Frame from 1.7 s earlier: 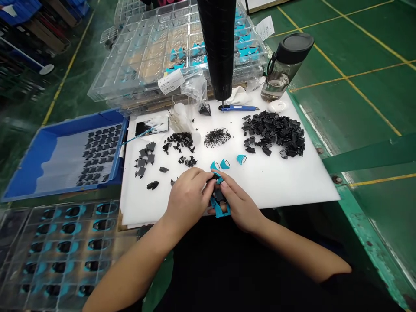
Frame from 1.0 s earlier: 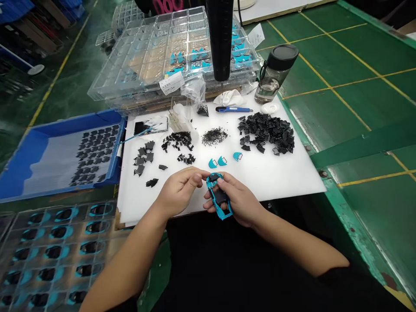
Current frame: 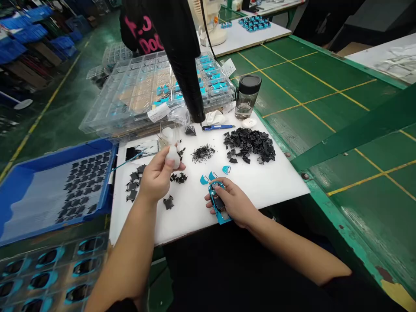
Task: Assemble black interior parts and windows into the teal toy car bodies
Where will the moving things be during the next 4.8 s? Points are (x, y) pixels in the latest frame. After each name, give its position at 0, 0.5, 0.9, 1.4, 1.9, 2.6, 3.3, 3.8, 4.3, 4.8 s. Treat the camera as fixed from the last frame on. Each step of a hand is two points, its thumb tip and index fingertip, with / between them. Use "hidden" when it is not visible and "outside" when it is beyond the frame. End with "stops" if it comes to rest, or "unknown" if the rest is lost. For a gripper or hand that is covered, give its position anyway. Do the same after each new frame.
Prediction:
white glue bottle: (172, 158) (180, 178) (189, 181) (190, 181) (189, 182) (183, 184) (174, 182) (126, 145) (117, 159) (179, 181)
thin metal pick: hidden hidden hidden hidden hidden hidden hidden hidden (151, 147) (204, 178)
left hand: (174, 159)/(174, 147) (182, 182)/(182, 173) (196, 183)/(192, 177) (199, 184)/(194, 177) (199, 184)/(193, 178) (194, 188)/(191, 179) (180, 184)/(178, 178) (145, 144)/(136, 140) (142, 148)/(144, 143) (197, 172)/(197, 173)

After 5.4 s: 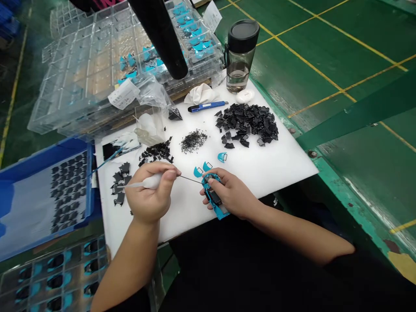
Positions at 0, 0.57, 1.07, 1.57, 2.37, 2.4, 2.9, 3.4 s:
teal toy car body: (215, 196) (215, 196) (216, 196) (216, 196) (223, 193) (224, 192) (224, 191) (217, 193)
white glue bottle: (150, 182) (155, 183) (57, 124) (130, 143) (172, 146) stops
thin blue brush: (110, 158) (110, 158) (110, 158) (110, 158) (110, 158) (110, 158) (91, 158) (51, 179)
left hand: (172, 169)/(172, 170) (177, 169)/(177, 170) (79, 116)/(84, 118) (143, 140)/(147, 138) (142, 151)/(137, 149) (127, 151)/(127, 153) (66, 161)/(75, 163) (4, 193)/(18, 191)
right hand: (205, 179)/(204, 179) (206, 179)/(203, 178) (206, 176)/(204, 176) (206, 177)/(204, 177) (213, 172)/(211, 172) (215, 171)/(211, 171) (216, 170)/(212, 163) (201, 184)/(206, 174)

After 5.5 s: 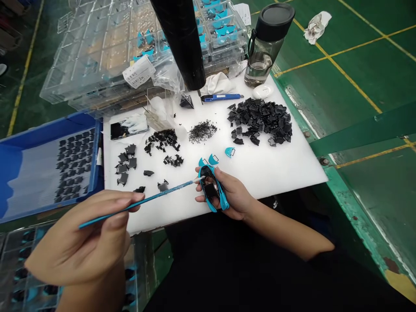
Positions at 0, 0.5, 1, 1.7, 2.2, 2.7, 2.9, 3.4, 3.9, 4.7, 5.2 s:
teal toy car body: (213, 188) (212, 189) (217, 189) (223, 186) (248, 185) (210, 187) (213, 185) (219, 186) (218, 186) (215, 188) (218, 185)
thin blue brush: hidden hidden (48, 151) (110, 136) stops
teal car hood piece: (203, 162) (203, 162) (203, 162) (203, 162) (201, 163) (188, 173) (184, 168) (205, 170) stops
right hand: (212, 165)/(198, 170) (213, 166)/(198, 170) (215, 165)/(199, 171) (222, 163)/(205, 167) (251, 162)/(234, 161) (202, 200)/(202, 166) (201, 197)/(208, 168) (219, 172)/(205, 177) (218, 172)/(201, 179) (214, 172)/(200, 183) (219, 170)/(199, 175)

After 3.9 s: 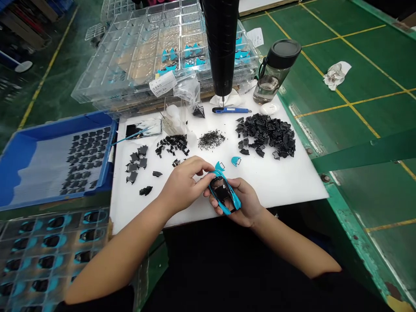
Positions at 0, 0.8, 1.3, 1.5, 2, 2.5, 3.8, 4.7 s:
teal toy car body: (224, 192) (221, 193) (224, 192) (224, 192) (224, 192) (222, 193) (213, 197) (226, 188)
teal car hood piece: (215, 173) (213, 175) (214, 174) (215, 174) (215, 174) (213, 175) (202, 186) hidden
small black clip part: hidden hidden (184, 167) (188, 167) (190, 166) (193, 176) hidden hidden
black electric screwdriver: (221, 42) (221, 42) (221, 42) (221, 42) (221, 42) (221, 42) (221, 42) outside
left hand: (212, 174)/(213, 173) (215, 174)/(215, 176) (182, 167)/(181, 167) (191, 167)/(191, 168) (187, 168)/(187, 170) (189, 179)/(194, 177) (202, 202)/(205, 169) unknown
right hand: (225, 179)/(209, 184) (221, 179)/(208, 188) (225, 177)/(206, 180) (226, 177)/(206, 180) (225, 178)/(206, 179) (223, 178)/(205, 181) (215, 197)/(212, 180) (231, 175)/(216, 180)

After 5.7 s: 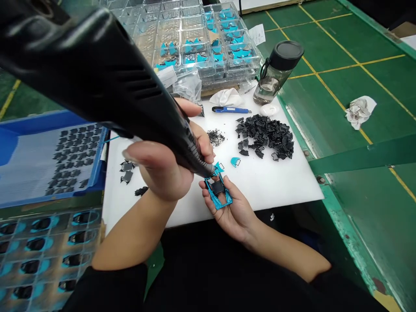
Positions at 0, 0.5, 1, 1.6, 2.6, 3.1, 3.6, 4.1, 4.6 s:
teal toy car body: (218, 189) (218, 188) (218, 188) (217, 188) (205, 190) (209, 193) stops
black electric screwdriver: (110, 87) (113, 88) (121, 94) (145, 96) (152, 80) (163, 101) (138, 106) (190, 75) outside
right hand: (222, 176)/(211, 178) (222, 175)/(210, 178) (222, 174)/(210, 178) (221, 175)/(209, 178) (205, 202)/(200, 190) (220, 177)/(222, 170) (224, 172)/(223, 175) (219, 180)/(221, 168) (206, 199)/(209, 183)

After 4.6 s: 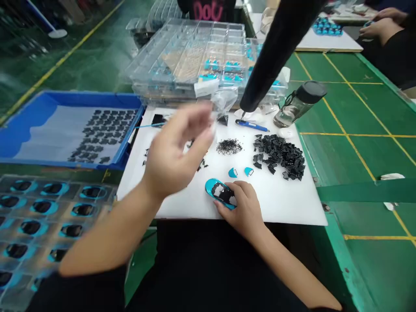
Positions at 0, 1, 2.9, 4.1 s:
teal toy car body: (222, 193) (55, 255) hidden hidden
teal toy car body: hidden hidden (238, 195) (217, 195)
dark gray interior part: hidden (181, 179) (183, 181) (217, 195)
left hand: (215, 139)/(222, 116) (32, 246)/(52, 244) (182, 185)/(183, 174) (210, 207)/(218, 198)
right hand: (217, 198)/(223, 183) (210, 201)/(219, 181) (224, 198)/(227, 193) (225, 181)/(211, 179)

